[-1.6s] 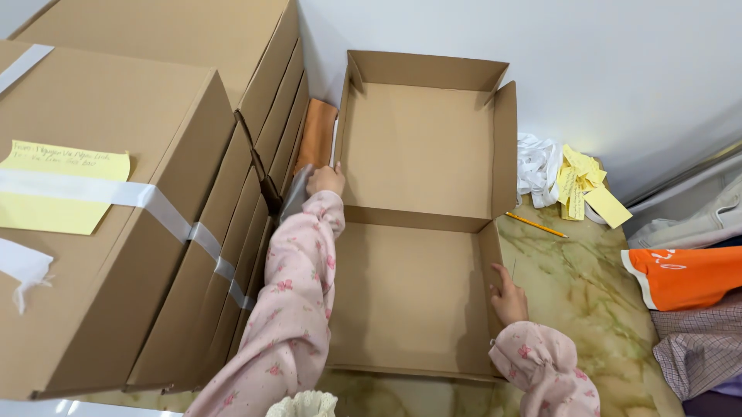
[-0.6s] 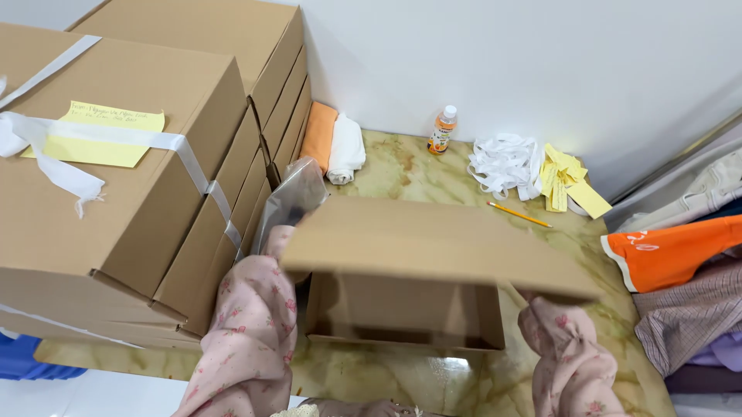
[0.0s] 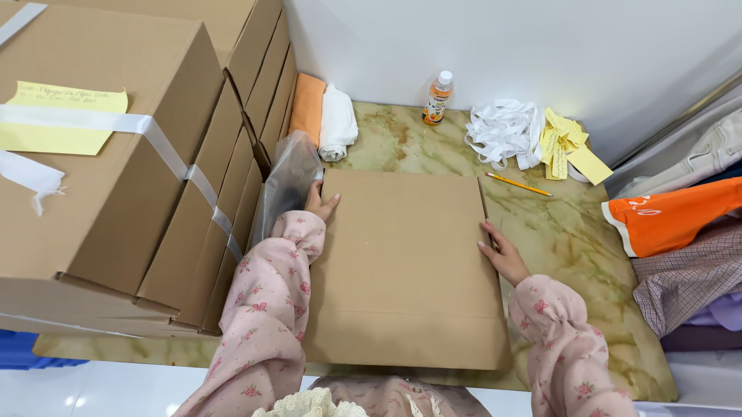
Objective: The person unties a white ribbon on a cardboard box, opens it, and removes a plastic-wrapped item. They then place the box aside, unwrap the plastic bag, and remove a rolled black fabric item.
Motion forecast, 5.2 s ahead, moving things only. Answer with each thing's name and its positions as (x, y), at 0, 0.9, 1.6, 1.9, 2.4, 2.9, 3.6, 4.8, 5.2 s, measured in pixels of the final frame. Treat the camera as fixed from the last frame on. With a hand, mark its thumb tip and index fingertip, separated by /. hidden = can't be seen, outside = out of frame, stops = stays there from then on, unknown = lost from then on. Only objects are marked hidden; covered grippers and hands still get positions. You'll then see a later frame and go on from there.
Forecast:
brown cardboard mailer box: (406, 266) (407, 269) (406, 260) (402, 261) (401, 262) (404, 262) (413, 252) (467, 116) (357, 15)
left hand: (339, 192)/(322, 176) (325, 183)/(303, 169) (326, 264)/(316, 258) (317, 291)/(309, 284) (321, 289)/(311, 286) (320, 289)/(311, 293) (339, 287)/(329, 288) (304, 160)/(321, 157) (232, 133)/(259, 120)
right hand: (477, 242)/(480, 221) (492, 236)/(482, 222) (488, 272)/(488, 252) (498, 303)/(506, 285) (498, 304)/(498, 302) (495, 304)/(499, 299) (463, 328)/(499, 297) (586, 202)/(563, 196) (519, 115)/(488, 122)

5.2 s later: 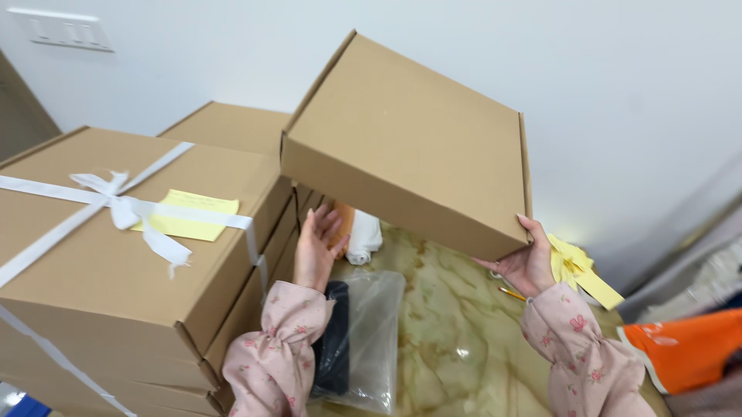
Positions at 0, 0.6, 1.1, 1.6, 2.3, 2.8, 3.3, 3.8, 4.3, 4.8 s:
brown cardboard mailer box: (412, 145) (296, 105) (252, 110) (215, 107) (220, 108) (225, 116) stops
rolled black fabric: (333, 338) (333, 338) (333, 338) (333, 338) (333, 338) (333, 338) (333, 338) (333, 338) (333, 338) (337, 322)
left hand: (310, 211)/(325, 205) (316, 199)/(326, 193) (317, 196)/(324, 193) (322, 200)/(328, 196) (325, 193)/(316, 187) (321, 192)/(312, 187) (330, 212)/(328, 203) (352, 250)/(357, 240) (359, 286)/(353, 284) (349, 329)/(314, 318)
right hand: (521, 213)/(499, 218) (383, 129)/(387, 147) (317, 120)/(339, 142) (328, 156)/(324, 157) (322, 150)/(287, 135) (335, 166)/(309, 141) (389, 200)/(372, 183) (467, 268)/(460, 255) (459, 319)/(457, 309) (399, 327)/(405, 334)

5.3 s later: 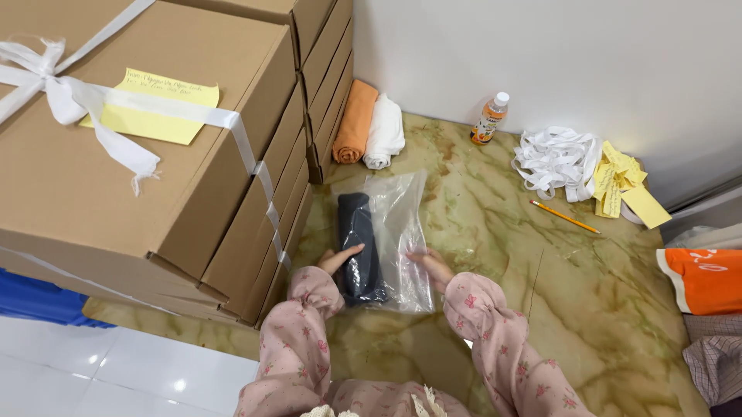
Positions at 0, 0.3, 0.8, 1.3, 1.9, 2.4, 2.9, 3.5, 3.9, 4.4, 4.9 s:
clear plastic zip bag: (386, 241) (408, 240) (420, 202) (407, 210) (449, 222) (432, 240) (413, 233) (401, 225) (405, 221) stops
rolled black fabric: (359, 248) (387, 238) (406, 200) (398, 208) (431, 219) (363, 225) (379, 208) stops
left hand: (373, 247)/(348, 254) (404, 239)/(385, 237) (405, 218)/(385, 211) (398, 215)/(386, 220) (425, 207)/(410, 214) (369, 213)/(342, 197) (472, 241)/(466, 242) (460, 233)/(448, 204) (473, 246)/(474, 244) (465, 224)/(460, 229) (472, 226)/(472, 227)
right hand: (405, 254)/(410, 253) (421, 247)/(423, 241) (434, 217)/(435, 209) (432, 206)/(426, 205) (454, 217)/(452, 220) (506, 244)/(515, 247) (469, 251)/(474, 244) (478, 255)/(482, 244) (473, 252)/(470, 250) (487, 237)/(474, 249) (507, 251)/(495, 257)

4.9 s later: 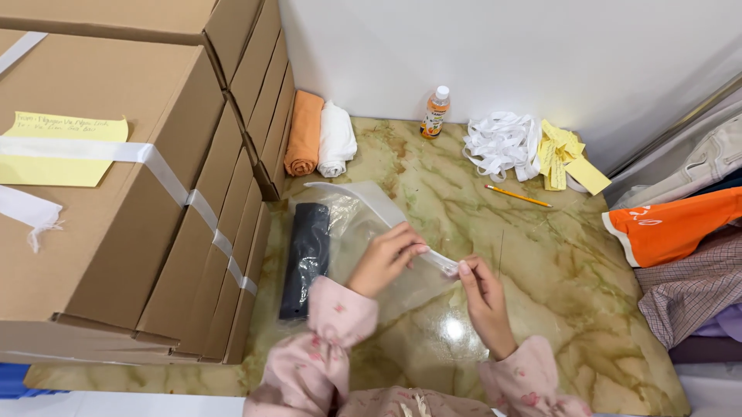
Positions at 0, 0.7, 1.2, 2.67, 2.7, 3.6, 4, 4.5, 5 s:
clear plastic zip bag: (362, 249) (378, 263) (377, 265) (366, 241) (367, 241) (380, 268) (379, 276) stops
left hand: (423, 247)/(425, 247) (334, 220)/(338, 217) (338, 222)/(308, 212) (415, 248)/(423, 252) (415, 248)/(423, 253) (372, 203)/(371, 189) (391, 221)/(398, 227) (385, 219)/(394, 223) (388, 220)/(394, 221)
right hand: (462, 268)/(452, 274) (467, 287)/(472, 295) (469, 287)/(467, 293) (416, 265)/(423, 252) (416, 265)/(425, 250) (436, 243)/(429, 237) (389, 220)/(387, 216) (388, 219)/(394, 219) (397, 233)/(406, 233)

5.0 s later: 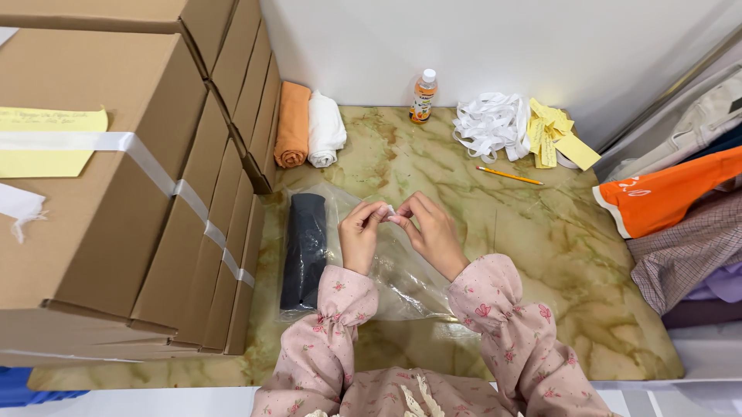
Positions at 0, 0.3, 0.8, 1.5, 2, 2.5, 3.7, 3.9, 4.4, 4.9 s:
clear plastic zip bag: (377, 261) (376, 255) (384, 254) (362, 224) (361, 225) (370, 224) (365, 230) (365, 232) stops
left hand: (382, 206)/(389, 206) (317, 186)/(317, 185) (344, 198)/(321, 203) (409, 224)/(410, 226) (411, 232)/(411, 229) (438, 256)/(438, 250) (421, 259)/(422, 254) (420, 259)/(421, 255) (415, 254)/(405, 242) (403, 246)/(401, 247)
right hand: (391, 217)/(401, 216) (415, 250)/(424, 249) (466, 271)/(474, 271) (432, 292)/(445, 288) (433, 293)/(446, 290) (436, 243)/(431, 234) (422, 259)/(419, 246) (423, 263)/(420, 249) (420, 266)/(418, 248) (435, 250)/(436, 226)

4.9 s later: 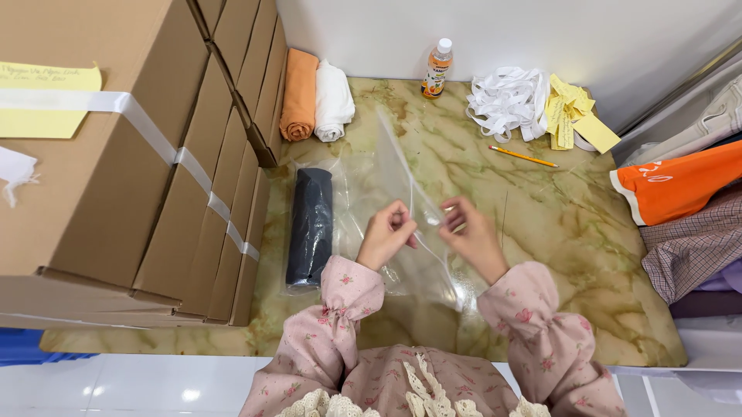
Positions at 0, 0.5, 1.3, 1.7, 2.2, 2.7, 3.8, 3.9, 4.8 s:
clear plastic zip bag: (371, 214) (379, 218) (401, 209) (401, 204) (404, 216) (414, 214) (393, 225) (395, 223) (366, 219)
rolled black fabric: (311, 227) (311, 227) (324, 212) (330, 212) (331, 212) (347, 206) (456, 226) (478, 225) (463, 193)
left hand: (410, 225)/(407, 226) (401, 221)/(396, 220) (317, 210)/(307, 209) (306, 211)/(304, 219) (304, 221)/(304, 226) (320, 200)/(323, 203) (285, 207)/(285, 213) (285, 212)/(286, 219) (466, 205)/(446, 181)
right hand: (442, 230)/(444, 206) (464, 203)/(466, 181) (392, 207)/(388, 208) (372, 216)/(358, 214) (326, 219)/(341, 216) (352, 212)/(345, 196) (446, 203)/(450, 213) (469, 210)/(475, 226) (460, 182)/(488, 178)

